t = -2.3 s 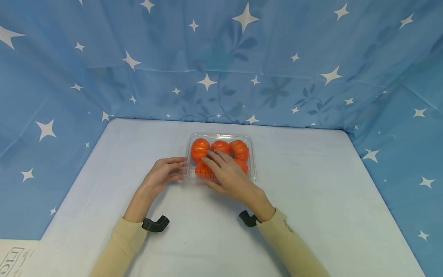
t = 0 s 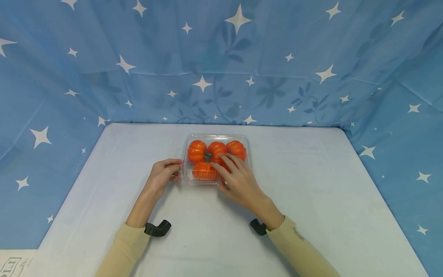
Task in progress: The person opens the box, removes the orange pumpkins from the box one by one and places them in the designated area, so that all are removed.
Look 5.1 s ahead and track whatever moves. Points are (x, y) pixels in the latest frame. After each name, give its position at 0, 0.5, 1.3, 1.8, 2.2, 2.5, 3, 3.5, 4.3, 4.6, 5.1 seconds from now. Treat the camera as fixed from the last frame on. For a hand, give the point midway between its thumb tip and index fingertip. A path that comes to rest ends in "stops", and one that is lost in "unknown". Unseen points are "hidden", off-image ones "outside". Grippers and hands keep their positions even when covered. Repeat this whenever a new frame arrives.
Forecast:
clear plastic clamshell box: (217, 160) (216, 160) (217, 159) (216, 160) (215, 161) (215, 160) (214, 160) (212, 161) (212, 167) (211, 171) (210, 172)
right hand: (219, 173) (227, 173) (240, 168) (242, 169) (244, 170) (246, 170) (245, 161) (251, 138) (247, 118) (245, 129) (243, 138)

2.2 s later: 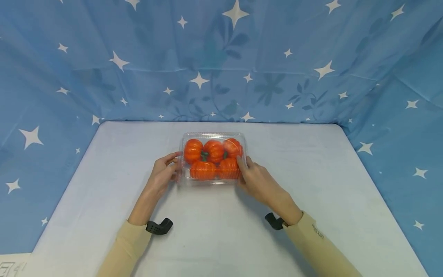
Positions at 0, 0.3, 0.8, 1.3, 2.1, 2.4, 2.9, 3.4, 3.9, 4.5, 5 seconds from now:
clear plastic clamshell box: (213, 159) (213, 159) (212, 159) (210, 160) (210, 165) (209, 170) stops
small orange pumpkin: (233, 148) (233, 148) (233, 148) (233, 148) (233, 148) (233, 148) (233, 148) (233, 148) (233, 148) (229, 170) (230, 171)
right hand: (243, 169) (244, 169) (243, 159) (250, 136) (245, 115) (243, 127) (241, 136) (243, 137) (241, 151) (231, 172) (230, 173)

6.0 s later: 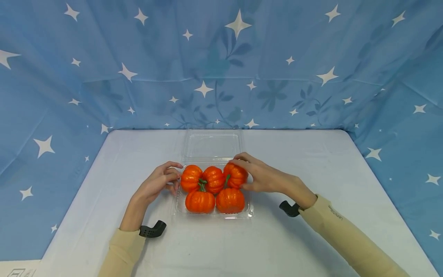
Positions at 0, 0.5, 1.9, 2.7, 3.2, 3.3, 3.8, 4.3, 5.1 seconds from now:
small orange pumpkin: (235, 175) (236, 172) (262, 155) (264, 151) stops
right hand: (238, 175) (242, 172) (270, 155) (274, 151) (273, 151) (273, 151) (276, 148) (275, 146) (254, 162)

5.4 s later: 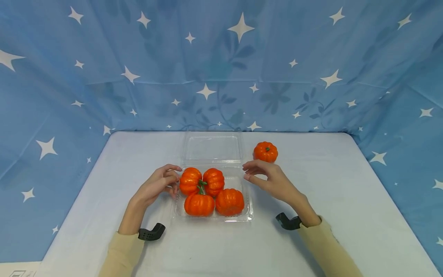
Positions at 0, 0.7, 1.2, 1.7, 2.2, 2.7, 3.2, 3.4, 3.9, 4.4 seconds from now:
small orange pumpkin: (230, 202) (229, 202) (231, 201) (232, 192) (233, 186) (235, 184) (236, 179) (237, 175) (249, 166) (263, 156)
right hand: (247, 175) (234, 197) (234, 199) (236, 194) (238, 187) (240, 185) (242, 182) (245, 179) (257, 168) (271, 159)

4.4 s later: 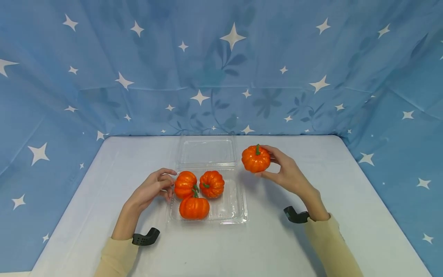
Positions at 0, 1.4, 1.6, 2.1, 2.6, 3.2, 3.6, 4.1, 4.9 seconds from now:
small orange pumpkin: (256, 158) (286, 152) (285, 154) (283, 159) (282, 159) stops
right hand: (264, 162) (295, 155) (294, 156) (291, 159) (289, 159) (288, 158) (286, 155) (271, 160) (243, 169)

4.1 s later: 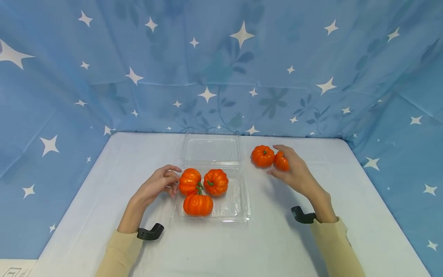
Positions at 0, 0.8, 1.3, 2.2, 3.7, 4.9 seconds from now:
small orange pumpkin: (216, 182) (216, 182) (216, 182) (214, 184) (220, 183) (244, 172)
right hand: (276, 160) (248, 167) (233, 171) (216, 181) (224, 182) (252, 173)

